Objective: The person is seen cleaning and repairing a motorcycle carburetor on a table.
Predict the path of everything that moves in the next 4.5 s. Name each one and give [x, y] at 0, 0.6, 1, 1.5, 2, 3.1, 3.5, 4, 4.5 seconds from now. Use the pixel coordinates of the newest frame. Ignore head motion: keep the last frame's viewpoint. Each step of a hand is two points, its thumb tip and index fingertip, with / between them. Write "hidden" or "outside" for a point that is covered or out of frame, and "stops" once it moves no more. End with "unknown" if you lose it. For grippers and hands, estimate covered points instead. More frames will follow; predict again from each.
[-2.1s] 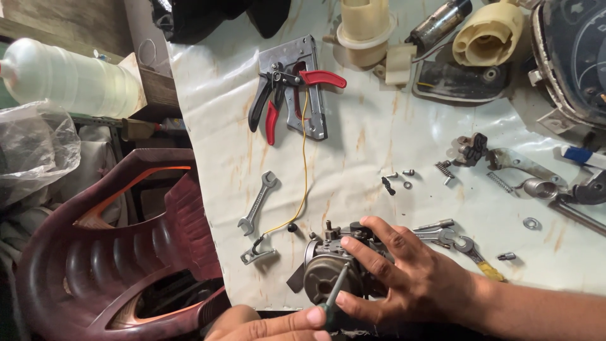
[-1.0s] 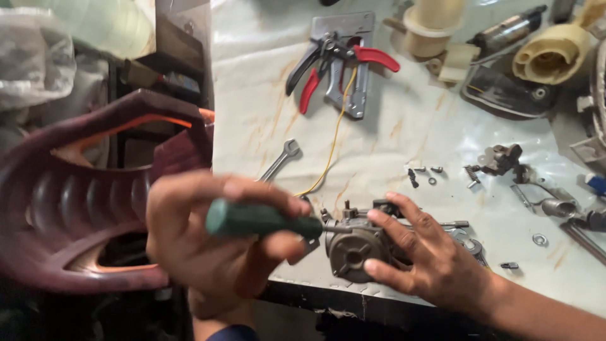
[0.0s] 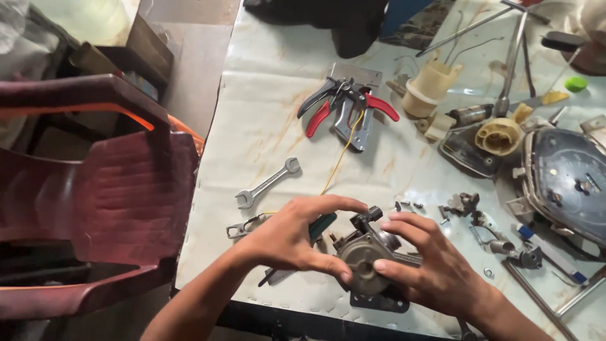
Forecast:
green-handled screwdriver: [311, 235] [318, 234] [322, 233] [326, 231] [321, 238] [323, 232] [281, 211] [292, 120] [334, 152]
metal motorcycle carburetor: [367, 260] [379, 238] [375, 239] [373, 242] [370, 244] [370, 242] [370, 243] [371, 249] [374, 243]
left hand: [347, 282]/[363, 209] [367, 251]/[353, 206] [354, 232]/[359, 219] [354, 236]/[357, 225] [345, 245]/[352, 234] [351, 231]/[358, 226] [283, 179]/[309, 163] [277, 60]/[311, 40] [346, 160]/[351, 113]
right hand: [387, 277]/[379, 264] [370, 281]/[391, 219] [366, 283]/[381, 221] [368, 284]/[378, 227] [363, 281]/[371, 228] [365, 282]/[369, 240] [364, 283]/[374, 236] [362, 283]/[372, 242] [367, 283]/[374, 234]

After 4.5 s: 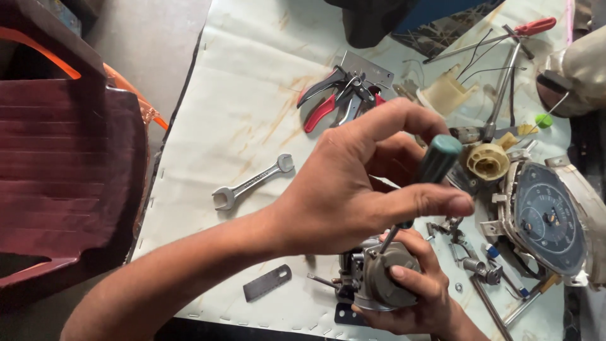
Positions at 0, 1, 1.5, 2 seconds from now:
green-handled screwdriver: [419, 189] [424, 189] [426, 206] [428, 245]
left hand: [454, 209]/[443, 146] [453, 212]/[451, 152] [455, 231]/[451, 170] [456, 285]/[472, 229]

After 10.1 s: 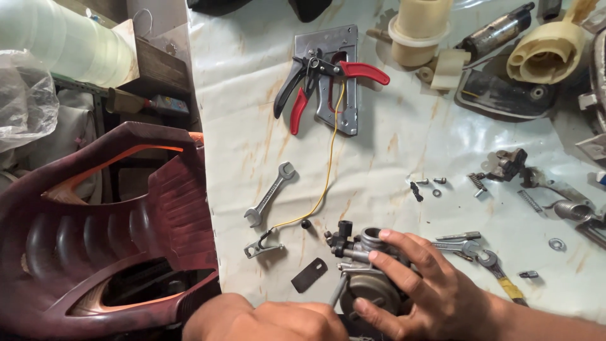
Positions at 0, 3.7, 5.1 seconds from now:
green-handled screwdriver: [334, 299] [320, 292] [224, 240]
metal motorcycle carburetor: [369, 279] [374, 277] [328, 283]
left hand: [288, 323]/[287, 326] [199, 309]/[211, 310] [182, 229]/[187, 194]
right hand: [373, 299]/[361, 304] [382, 296]/[376, 272] [344, 290]/[311, 263]

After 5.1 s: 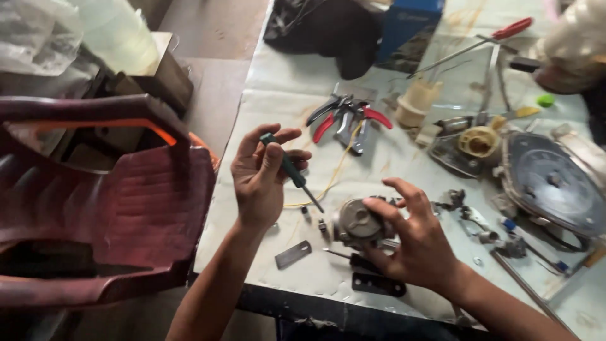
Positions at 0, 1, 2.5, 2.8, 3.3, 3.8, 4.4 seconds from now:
green-handled screwdriver: [292, 171] [324, 199] [324, 218] [326, 222] [299, 203] [315, 267] [327, 261]
metal motorcycle carburetor: [362, 227] [371, 226] [367, 230] [368, 231] [358, 244] [357, 251] [357, 250]
left hand: [273, 145]/[277, 126] [315, 205]/[315, 172] [346, 221]/[317, 191] [346, 223]/[328, 195] [292, 206]/[269, 174] [225, 276]/[262, 296] [256, 282]/[281, 299]
right hand: [362, 244]/[369, 200] [366, 242]/[381, 204] [371, 250]/[379, 211] [372, 252]/[379, 212] [363, 277]/[354, 251] [353, 277]/[346, 266] [354, 274]/[343, 261]

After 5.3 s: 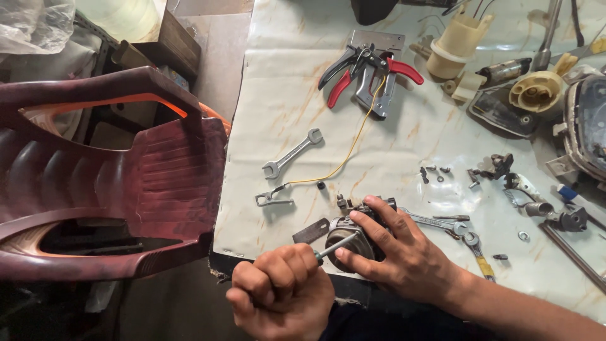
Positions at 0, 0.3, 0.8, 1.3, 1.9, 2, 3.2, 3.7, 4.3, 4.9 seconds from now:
green-handled screwdriver: [314, 259] [317, 262] [319, 262] [331, 260] [328, 269] [329, 269] [322, 288] [335, 279] [325, 283] [328, 266]
left hand: [231, 296]/[268, 302] [252, 324]/[276, 288] [242, 329]/[277, 307] [275, 309]/[283, 309] [287, 312]/[274, 313] [296, 316]/[275, 312] [281, 328]/outside [311, 323]/[287, 328] [287, 317]/[278, 325] [257, 311]/[287, 321]
right hand: [355, 263]/[338, 252] [359, 260]/[338, 250] [358, 262]/[342, 254] [359, 262]/[345, 254] [358, 263]/[344, 257] [358, 264]/[344, 258] [358, 270]/[343, 262] [357, 264]/[345, 257] [359, 268]/[349, 261] [364, 266]/[349, 256]

